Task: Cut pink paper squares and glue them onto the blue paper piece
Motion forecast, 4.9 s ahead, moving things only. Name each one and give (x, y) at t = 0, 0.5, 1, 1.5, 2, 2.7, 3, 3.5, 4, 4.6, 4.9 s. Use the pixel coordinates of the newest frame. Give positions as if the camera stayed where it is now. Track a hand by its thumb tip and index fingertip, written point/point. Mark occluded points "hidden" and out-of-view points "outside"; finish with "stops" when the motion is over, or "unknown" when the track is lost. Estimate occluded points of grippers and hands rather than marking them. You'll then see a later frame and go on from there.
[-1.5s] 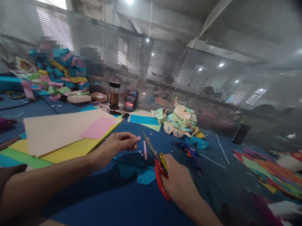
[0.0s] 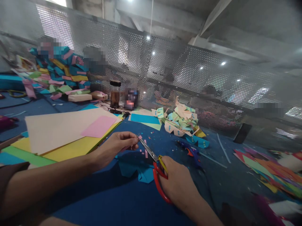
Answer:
right hand: (159, 169)/(161, 172) (159, 170)/(162, 172) (160, 168)/(162, 171) (162, 169)/(162, 172) (161, 168)/(161, 166) (158, 169)/(159, 169) (160, 169)/(161, 171) (160, 169)/(162, 172) (160, 167)/(162, 171) (163, 168)/(163, 169) (160, 167)/(160, 165)

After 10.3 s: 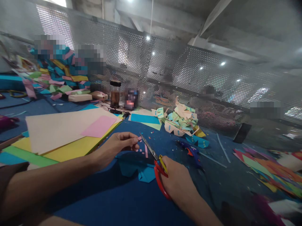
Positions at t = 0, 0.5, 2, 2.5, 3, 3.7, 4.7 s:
right hand: (162, 168)/(162, 170) (161, 167)/(160, 164) (160, 169)/(160, 170) (160, 168)/(161, 171) (161, 169)/(162, 171) (158, 166)/(160, 164) (160, 168)/(159, 169)

